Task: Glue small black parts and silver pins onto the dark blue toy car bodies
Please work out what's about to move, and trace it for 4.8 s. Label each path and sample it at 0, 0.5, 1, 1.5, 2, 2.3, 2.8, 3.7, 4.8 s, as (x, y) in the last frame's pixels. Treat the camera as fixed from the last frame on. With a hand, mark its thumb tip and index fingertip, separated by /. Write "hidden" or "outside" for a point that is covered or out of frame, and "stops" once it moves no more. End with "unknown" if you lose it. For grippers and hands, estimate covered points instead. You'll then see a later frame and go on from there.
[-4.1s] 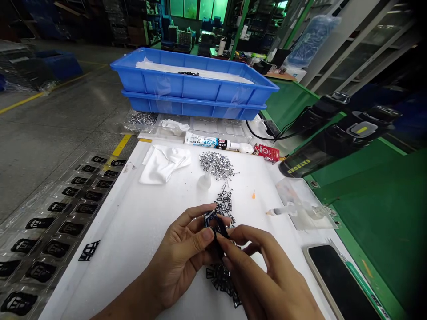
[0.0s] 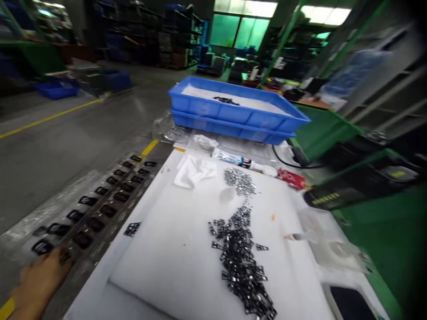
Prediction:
dark blue toy car body: hidden hidden (119, 223) (248, 239) (243, 256) (244, 252) (243, 252) (242, 259) (231, 248)
white squeeze glue bottle: (227, 195) (227, 195) (227, 195) (227, 195) (227, 195) (227, 195) (227, 195) (227, 195) (311, 224)
small silver pin: hidden hidden hidden (266, 208) (247, 236) (249, 236) (252, 229) (243, 240) hidden

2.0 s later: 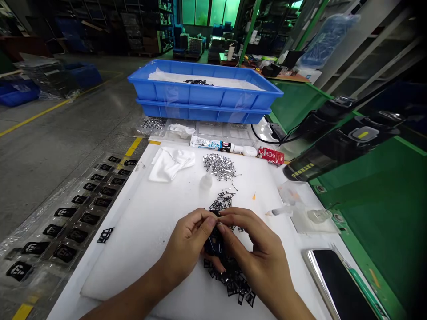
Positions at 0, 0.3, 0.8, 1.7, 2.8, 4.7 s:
dark blue toy car body: (215, 242) (215, 237) (216, 237) (215, 245) (207, 235) (207, 238)
white squeeze glue bottle: (206, 183) (206, 183) (206, 183) (206, 183) (278, 197) hidden
small silver pin: (218, 220) (220, 221) (224, 213) (217, 225) hidden hidden
left hand: (219, 215)/(223, 227) (221, 221)/(224, 230) (218, 220)/(219, 208) (217, 225)/(218, 228) (215, 226)/(217, 229) (216, 230)/(219, 230)
right hand: (225, 227)/(219, 223) (227, 230)/(222, 226) (232, 224)/(229, 216) (218, 226)/(221, 227) (273, 175)/(265, 188) unknown

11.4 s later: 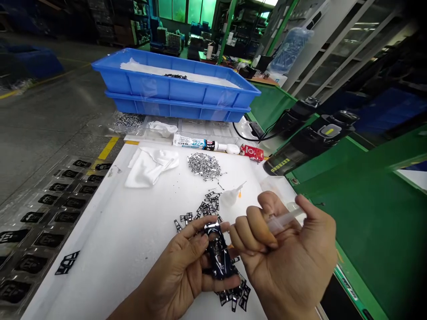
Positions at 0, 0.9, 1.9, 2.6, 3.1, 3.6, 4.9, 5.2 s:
clear syringe with orange tip: (278, 223) (264, 232) (269, 239) (272, 244) (287, 240) (302, 235) (273, 239) (270, 239)
right hand: (305, 189)/(274, 218) (293, 201)/(262, 231) (301, 209)/(267, 242) (302, 213)/(268, 246) unknown

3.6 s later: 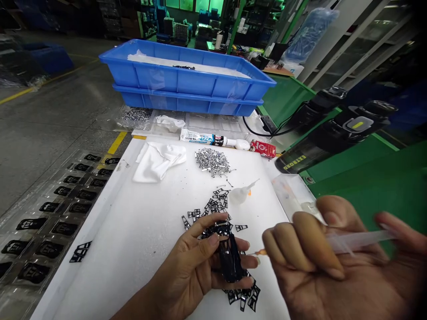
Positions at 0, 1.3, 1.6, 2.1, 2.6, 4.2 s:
dark blue toy car body: (228, 252) (230, 258) (229, 256) (229, 257) (229, 256) (215, 237)
clear syringe with orange tip: (334, 244) (296, 245) (293, 244) (294, 245) (293, 244) (286, 206)
left hand: (219, 233)/(225, 216) (221, 236)/(228, 221) (221, 238)/(227, 221) (221, 237)/(227, 221) (221, 237)/(227, 220) (206, 219)/(212, 205)
right hand: (376, 210)/(340, 236) (329, 214)/(299, 253) (330, 212)/(301, 254) (322, 210)/(296, 253) (321, 208)/(298, 253) (269, 244)/(263, 224)

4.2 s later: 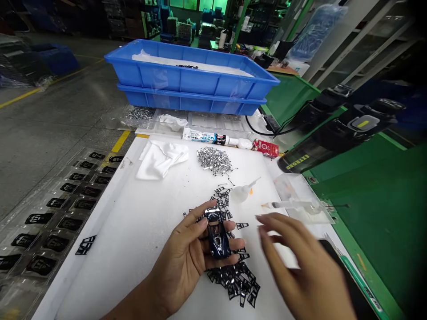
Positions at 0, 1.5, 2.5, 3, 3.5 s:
dark blue toy car body: (217, 234) (213, 223) (230, 245) (230, 252) (228, 249)
small black plastic part: hidden (216, 220) (229, 241) (230, 250) (228, 245)
left hand: (208, 216)/(214, 203) (208, 214)/(209, 198) (212, 243)/(223, 224) (205, 252)/(218, 248) (207, 249)/(214, 240)
right hand: (270, 243)/(265, 223) (232, 245)/(215, 229) (244, 247)/(243, 237) (243, 259)/(243, 253) (239, 247)/(241, 239)

